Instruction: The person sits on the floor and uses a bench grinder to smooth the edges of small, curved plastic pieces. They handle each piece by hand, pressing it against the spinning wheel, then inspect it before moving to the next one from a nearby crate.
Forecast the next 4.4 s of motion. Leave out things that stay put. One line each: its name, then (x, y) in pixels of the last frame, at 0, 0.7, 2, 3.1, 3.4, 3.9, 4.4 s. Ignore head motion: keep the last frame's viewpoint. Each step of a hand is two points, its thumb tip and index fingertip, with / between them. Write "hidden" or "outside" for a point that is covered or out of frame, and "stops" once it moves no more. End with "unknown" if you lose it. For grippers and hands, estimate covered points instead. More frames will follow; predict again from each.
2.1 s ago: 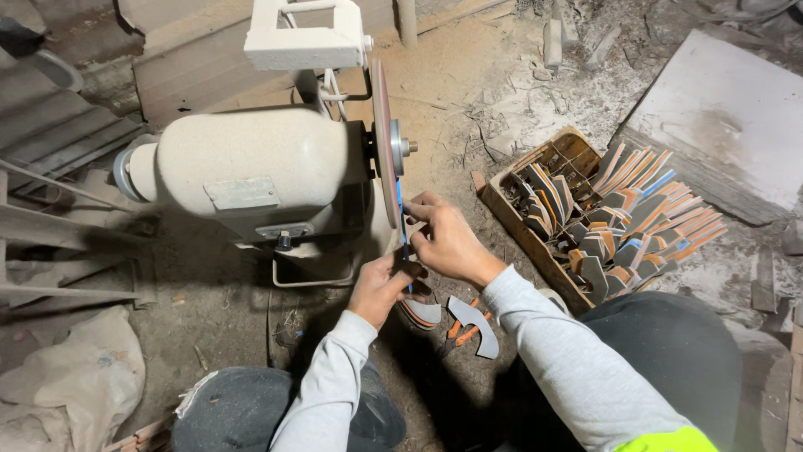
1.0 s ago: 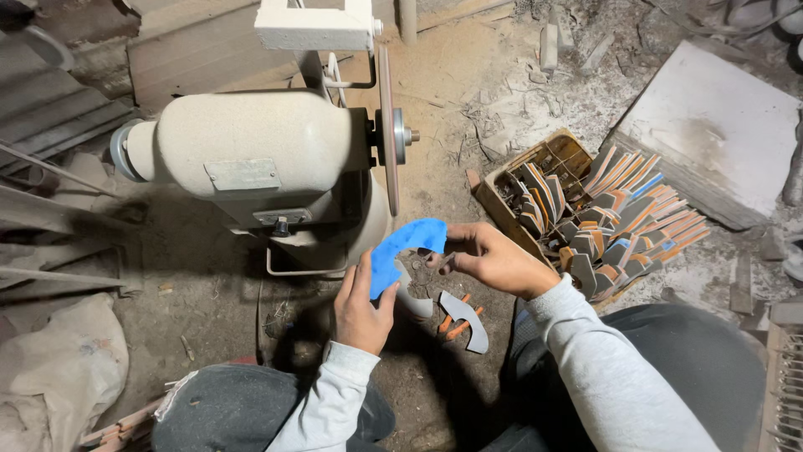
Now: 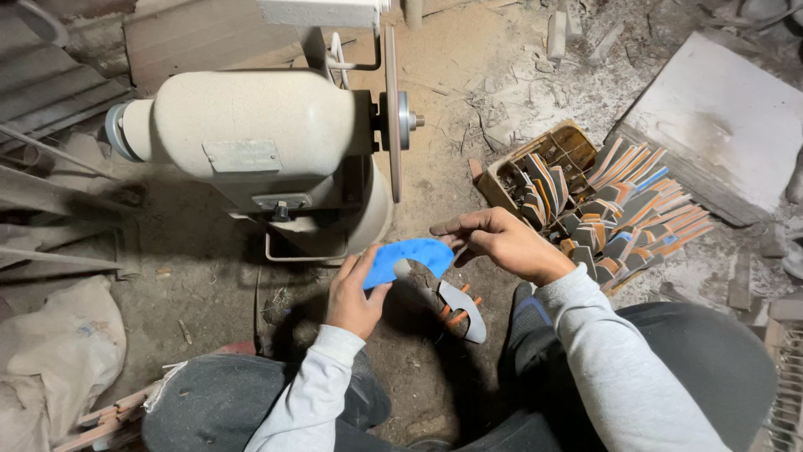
blue curved plastic piece: (404, 252) (433, 222) (463, 300) (473, 314) stops
grey curved plastic piece: (417, 272) (417, 272) (417, 272) (450, 315) (460, 238) (425, 163) (433, 243)
left hand: (386, 286)/(378, 247) (431, 278)/(418, 252) (418, 320)/(404, 285) (424, 313)/(435, 294) (433, 291)/(425, 253) (413, 233)/(415, 220) (410, 295)/(395, 261)
right hand: (470, 243)/(433, 235) (433, 247)/(439, 224) (471, 297)/(468, 286) (476, 256)/(460, 243) (455, 219)/(455, 185) (423, 202)/(410, 163) (449, 270)/(425, 239)

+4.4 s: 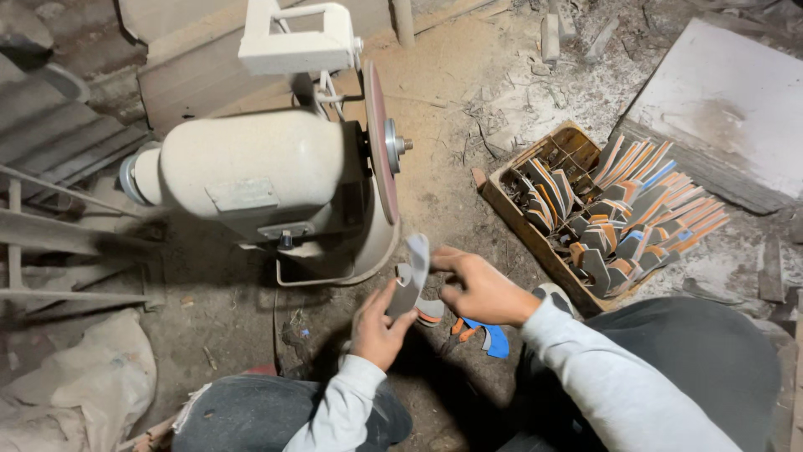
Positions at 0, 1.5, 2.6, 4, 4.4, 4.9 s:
blue curved plastic piece: (492, 334) (467, 310) (492, 307) stops
grey curved plastic piece: hidden (456, 300) (489, 271) stops
grey curved plastic piece: (413, 272) (365, 317) (360, 320) (316, 348) (318, 353) (343, 358)
orange-handled pliers: (460, 333) (460, 333) (453, 334) (430, 364) (432, 367) (432, 377)
left hand: (415, 314)/(398, 281) (342, 272)/(362, 289) (329, 270)/(343, 278) (234, 288)/(278, 292) (299, 305)/(316, 325) (366, 329)/(370, 348)
right hand: (448, 289)/(424, 259) (475, 323)/(491, 301) (468, 336)/(465, 319) (436, 387)/(436, 372) (441, 391)/(437, 380) (440, 398)/(435, 386)

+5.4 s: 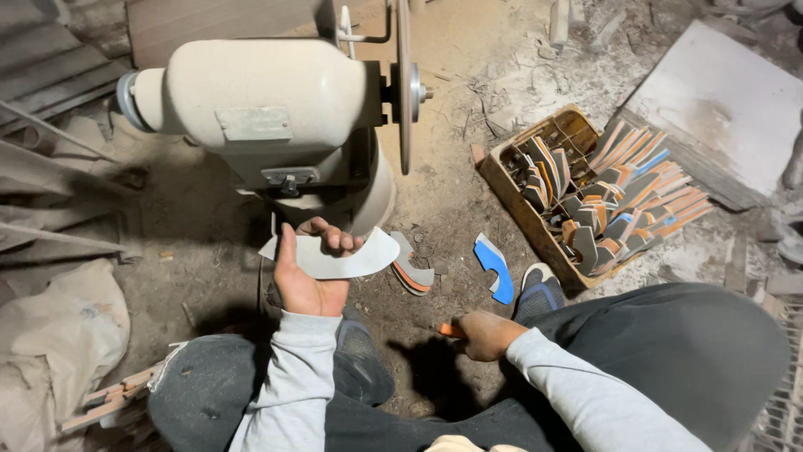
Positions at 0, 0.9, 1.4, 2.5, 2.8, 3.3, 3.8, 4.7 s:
grey curved plastic piece: (331, 264) (427, 176) (414, 168) (413, 180) (422, 233) (414, 177) stops
orange-handled pliers: (449, 330) (467, 314) stops
left hand: (282, 226)/(319, 227) (423, 224)/(413, 203) (414, 202)/(417, 200) (416, 236)/(417, 220) (407, 272)/(394, 237) (418, 213)/(416, 205) (418, 225)/(423, 222) (427, 206)/(428, 193)
right hand: (448, 345)/(448, 328) (441, 181)/(433, 156) (428, 179)/(416, 138) (435, 196)/(420, 155) (463, 259)/(441, 210) (430, 195)/(419, 144) (427, 210)/(417, 159) (436, 185)/(421, 149)

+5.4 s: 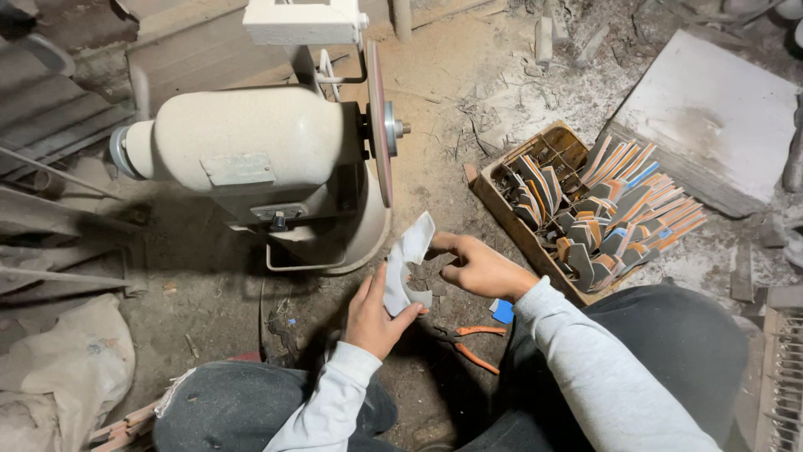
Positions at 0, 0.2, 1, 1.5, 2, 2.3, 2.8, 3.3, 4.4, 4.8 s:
grey curved plastic piece: (403, 257) (405, 234) (398, 251) (396, 214) (396, 228) (391, 242) (436, 226) (397, 202) (411, 224) (395, 196)
left hand: (417, 302)/(382, 258) (421, 283)/(401, 251) (411, 294)/(377, 252) (403, 239)/(408, 222) (411, 276)/(400, 244) (381, 287)/(360, 239) (443, 291)/(399, 248) (405, 233)/(416, 231) (412, 281)/(415, 254) (400, 212)/(406, 220)
right hand: (443, 274)/(419, 248) (426, 255)/(412, 220) (443, 268)/(421, 245) (409, 212)/(392, 180) (415, 238)/(396, 222) (440, 252)/(429, 247) (446, 245)/(451, 229) (420, 210)/(401, 170) (436, 248)/(416, 205) (409, 184)/(397, 149)

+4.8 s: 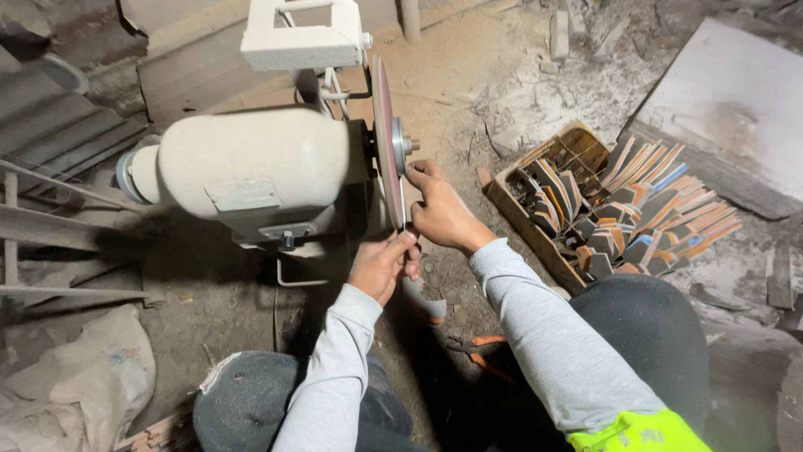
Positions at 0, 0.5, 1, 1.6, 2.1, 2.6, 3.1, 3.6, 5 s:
blue curved plastic piece: (513, 338) (513, 338) (513, 338) (513, 338) (513, 338) (513, 338) (513, 338) (513, 338) (500, 290)
grey curved plastic piece: (405, 216) (444, 271) (454, 289) (407, 218) (410, 264) (396, 273) (377, 286) (417, 286) (496, 275)
left hand: (411, 234)/(417, 240) (455, 329)/(437, 325) (449, 333)/(435, 263) (419, 258)/(423, 236) (429, 314)/(402, 268) (360, 317)/(354, 267) (362, 290)/(367, 271) (411, 298)/(411, 280) (436, 328)/(426, 299)
right hand: (419, 203)/(407, 166) (466, 319)/(452, 266) (485, 283)/(464, 257) (422, 224)/(406, 189) (428, 274)/(412, 242) (453, 263)/(448, 265) (404, 303)/(420, 303) (443, 277)/(451, 245) (506, 297)/(533, 279)

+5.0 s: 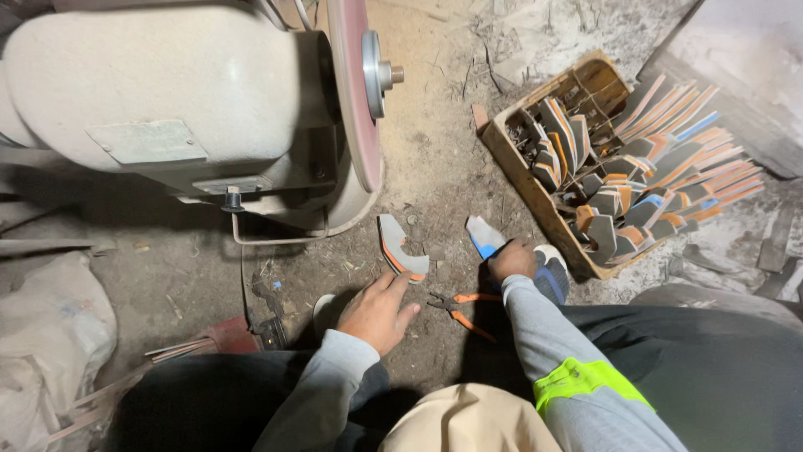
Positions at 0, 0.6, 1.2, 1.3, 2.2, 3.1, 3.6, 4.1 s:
blue curved plastic piece: (488, 251) (412, 319) (380, 376) (390, 381) (398, 321) (605, 110) hidden hidden
grey curved plastic piece: hidden (405, 270) (379, 289) (381, 295) (382, 274) (590, 117) hidden hidden
grey curved plastic piece: (484, 234) (405, 267) (375, 294) (379, 304) (378, 279) (588, 119) hidden hidden
grey curved plastic piece: (399, 249) (399, 249) (399, 249) (399, 249) (399, 249) (399, 249) (399, 249) (384, 238)
left hand: (416, 306)/(406, 271) (378, 256)/(385, 260) (362, 273)/(370, 249) (354, 270)/(364, 243) (376, 265)/(361, 235) (450, 294)/(431, 261) (468, 350)/(458, 324) (439, 362)/(427, 346)
right hand: (493, 258)/(524, 239) (433, 292)/(431, 262) (404, 330)/(393, 295) (401, 342)/(388, 297) (411, 322)/(410, 276) (596, 139)/(602, 127) (529, 158)/(555, 112) (400, 259)/(406, 244)

